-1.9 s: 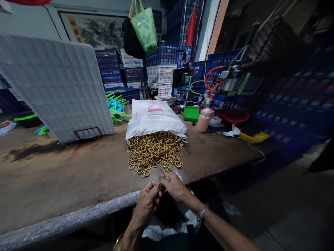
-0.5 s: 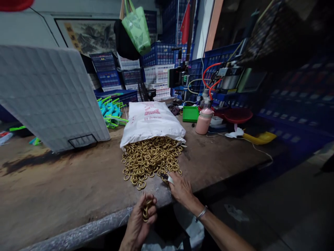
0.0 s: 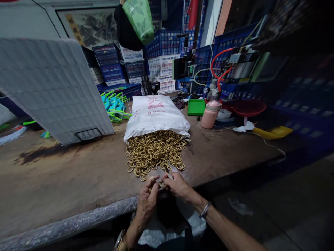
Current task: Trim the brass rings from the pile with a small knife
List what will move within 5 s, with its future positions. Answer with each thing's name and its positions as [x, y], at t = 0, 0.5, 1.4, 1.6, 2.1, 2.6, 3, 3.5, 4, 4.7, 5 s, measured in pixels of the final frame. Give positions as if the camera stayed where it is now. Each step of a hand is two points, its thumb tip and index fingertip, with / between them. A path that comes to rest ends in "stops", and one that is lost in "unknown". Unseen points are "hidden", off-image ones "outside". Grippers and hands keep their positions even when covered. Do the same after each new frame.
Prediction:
small knife with white handle: [169, 175] [168, 172] [164, 180] [161, 187] [166, 170] [166, 168] [170, 170] [164, 179] [164, 180] [159, 187] [163, 178]
brass ring: [162, 185] [161, 184] [158, 183] [157, 184] [167, 211] hidden hidden hidden hidden hidden hidden
brass ring: hidden hidden hidden hidden hidden hidden [166, 174] [159, 190] [157, 187] stops
left hand: [160, 183]/[159, 178] [161, 185]/[162, 188] [157, 182]/[158, 189] [158, 183]/[157, 187] [169, 209]/[168, 217] [166, 210]/[168, 215] [168, 206]/[171, 209] [157, 191]/[162, 187] [158, 188]/[159, 190] [156, 185]/[156, 190] [157, 189]/[158, 196]
right hand: [163, 181]/[164, 183] [161, 177]/[162, 181] [165, 183]/[164, 187] [168, 192]/[163, 190] [173, 175]/[169, 170] [171, 170]/[168, 169] [168, 173]/[168, 175] [160, 192]/[162, 193] [159, 181]/[162, 187] [165, 191]/[161, 192] [169, 182]/[166, 180]

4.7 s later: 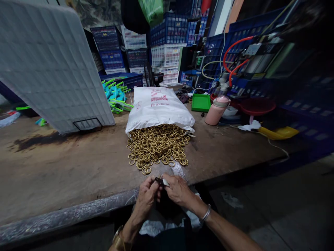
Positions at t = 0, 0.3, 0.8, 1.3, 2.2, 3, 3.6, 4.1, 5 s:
small knife with white handle: [162, 181] [166, 172] [171, 162] [163, 176] [163, 175] [167, 158] [164, 165] [165, 166] [161, 166]
brass ring: hidden hidden hidden [157, 180] [157, 179] [150, 197] hidden hidden hidden
left hand: [160, 179]/[159, 184] [162, 184]/[162, 190] [159, 180]/[160, 178] [157, 178]/[159, 184] [156, 178]/[159, 185] [153, 180]/[156, 181] [157, 170]/[155, 170] [153, 168]/[153, 171] [157, 173]/[157, 178]
right hand: [167, 186]/[164, 186] [172, 177]/[168, 174] [175, 166]/[174, 162] [163, 177]/[161, 177] [164, 178]/[164, 181] [168, 160]/[169, 159] [165, 168]/[162, 169] [158, 168]/[158, 171] [156, 169]/[158, 177]

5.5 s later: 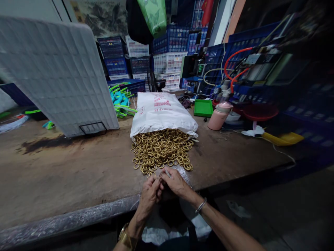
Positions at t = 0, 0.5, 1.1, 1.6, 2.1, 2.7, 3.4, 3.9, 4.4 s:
small knife with white handle: [167, 173] [162, 180] [166, 171] [168, 174] [166, 174] [166, 173] [163, 180] [162, 179] [151, 171]
brass ring: [160, 179] [158, 181] [159, 178] [159, 179] [159, 181] [159, 183] [158, 182] [157, 185] [147, 199]
left hand: [159, 177]/[161, 186] [160, 177]/[159, 182] [156, 175]/[159, 182] [157, 178]/[156, 177] [159, 179]/[158, 182] [159, 179]/[159, 182] [159, 178]/[158, 182] [157, 181]/[158, 188] [149, 182]/[152, 187]
right hand: [162, 173]/[163, 178] [169, 186]/[163, 182] [162, 175]/[163, 184] [162, 175]/[161, 178] [161, 173]/[163, 182] [160, 175]/[161, 180] [169, 185]/[165, 186] [170, 183]/[165, 184] [156, 174]/[153, 170]

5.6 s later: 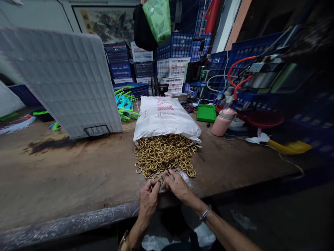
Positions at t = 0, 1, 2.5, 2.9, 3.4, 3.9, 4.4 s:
small knife with white handle: [170, 176] [170, 180] [155, 178] [156, 179] [167, 175] [171, 175] [169, 178]
left hand: [161, 182]/[160, 186] [165, 185]/[165, 191] [168, 208]/[170, 217] [164, 204]/[166, 209] [157, 187]/[157, 187] [164, 187]/[167, 191] [163, 184]/[162, 191]
right hand: [162, 176]/[164, 180] [164, 181]/[165, 187] [157, 182]/[155, 178] [158, 182]/[157, 178] [164, 178]/[164, 181] [164, 180]/[165, 183] [164, 179]/[164, 185]

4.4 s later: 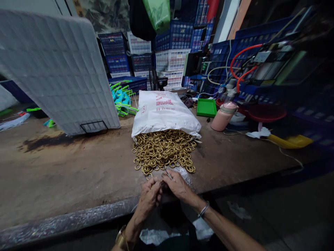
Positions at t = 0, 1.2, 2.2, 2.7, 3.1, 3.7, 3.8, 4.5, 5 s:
small knife with white handle: [168, 174] [165, 167] [176, 167] [171, 171] [169, 175] [164, 183] [164, 182] [168, 173] [167, 177]
brass ring: [161, 182] [154, 193] hidden hidden hidden hidden hidden hidden hidden
brass ring: hidden hidden [168, 176] [164, 182] [161, 183] [159, 184] [159, 184] hidden hidden
left hand: [161, 180]/[161, 187] [156, 183]/[160, 190] [157, 182]/[156, 182] [162, 183]/[163, 183] [161, 182]/[161, 190] [159, 181]/[160, 188] [159, 181]/[159, 187] [173, 212]/[172, 224] [173, 225]/[174, 220]
right hand: [163, 175]/[163, 181] [168, 169]/[168, 167] [174, 171]/[172, 171] [165, 177]/[165, 178] [163, 179]/[166, 183] [169, 187]/[166, 189] [171, 189]/[165, 189] [168, 177]/[170, 173] [170, 178]/[170, 175]

